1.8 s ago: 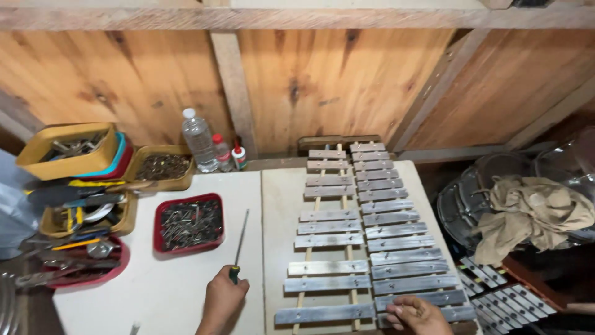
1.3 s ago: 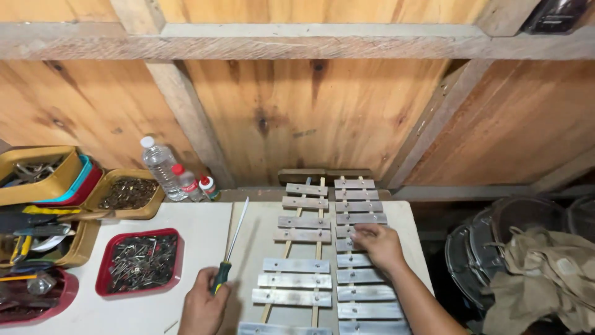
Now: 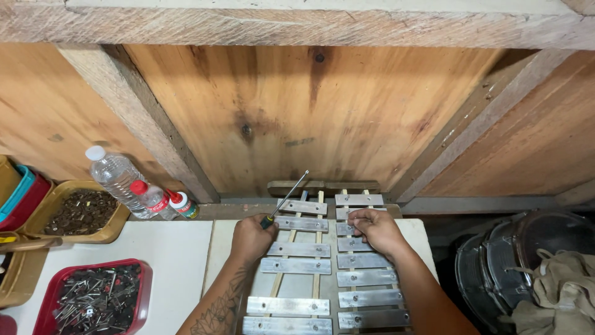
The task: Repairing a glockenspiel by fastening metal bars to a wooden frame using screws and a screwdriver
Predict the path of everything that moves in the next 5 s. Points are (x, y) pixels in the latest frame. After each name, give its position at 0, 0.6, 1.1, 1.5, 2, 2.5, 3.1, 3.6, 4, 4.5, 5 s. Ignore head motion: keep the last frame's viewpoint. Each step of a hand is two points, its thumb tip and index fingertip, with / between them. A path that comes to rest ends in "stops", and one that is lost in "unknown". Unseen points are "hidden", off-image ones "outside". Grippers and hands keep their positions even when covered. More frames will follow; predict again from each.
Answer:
right hand: (356, 222)/(349, 217) (344, 231)/(334, 232) (343, 232)/(333, 233) (343, 233)/(334, 233) (344, 231)/(334, 231) (384, 219)/(376, 212) (384, 227)/(379, 215) (362, 251)/(351, 245) (345, 260)/(335, 259) stops

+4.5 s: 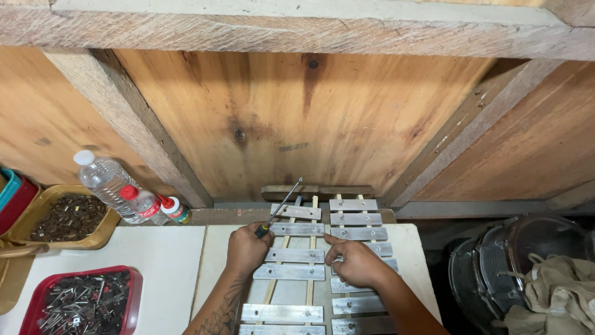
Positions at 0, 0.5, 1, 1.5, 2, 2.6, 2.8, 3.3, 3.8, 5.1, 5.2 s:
screwdriver with green and yellow handle: (277, 209) (277, 209) (256, 228) (250, 242) (250, 241) (260, 228) (271, 223) (294, 220) (299, 218) hidden hidden
left hand: (270, 233)/(269, 229) (269, 233)/(269, 227) (253, 253)/(253, 252) (246, 265)/(245, 263) (246, 264)/(245, 260) (251, 265)/(249, 231) (255, 258)/(257, 225) (291, 222)/(287, 203) (298, 218)/(293, 199) (343, 198)/(336, 202) (343, 201)/(335, 202)
right hand: (337, 264)/(328, 267) (338, 264)/(329, 268) (324, 227)/(322, 223) (316, 228)/(315, 226) (315, 229)/(314, 227) (314, 230)/(314, 217) (315, 231)/(316, 216) (314, 231)/(316, 218) (314, 231)/(316, 219) (312, 228)/(318, 226) (312, 228)/(317, 226)

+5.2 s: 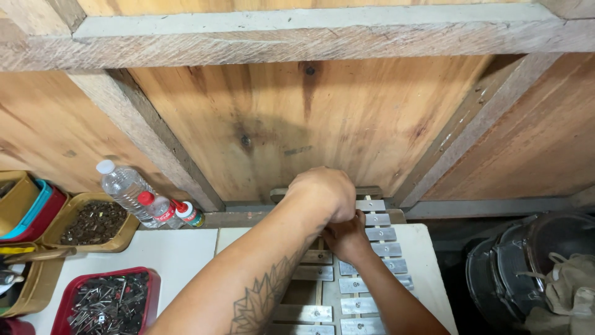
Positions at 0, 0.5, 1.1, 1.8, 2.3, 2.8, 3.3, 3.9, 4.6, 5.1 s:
left hand: (346, 201)/(340, 202) (347, 199)/(341, 197) (338, 194)/(338, 193) (340, 192)/(342, 192) (352, 197)/(352, 202) (336, 187)/(330, 186) (343, 185)/(344, 187) (345, 194)/(349, 192) (344, 184)/(339, 186) (344, 194)/(335, 186)

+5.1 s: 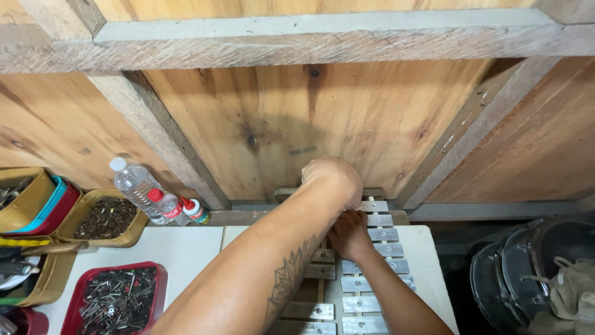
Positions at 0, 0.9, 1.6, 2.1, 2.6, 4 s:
left hand: (347, 194)/(339, 187) (359, 187)/(361, 191) (346, 196)/(339, 186) (350, 201)/(351, 196) (355, 195)/(356, 200) (352, 186)/(351, 195)

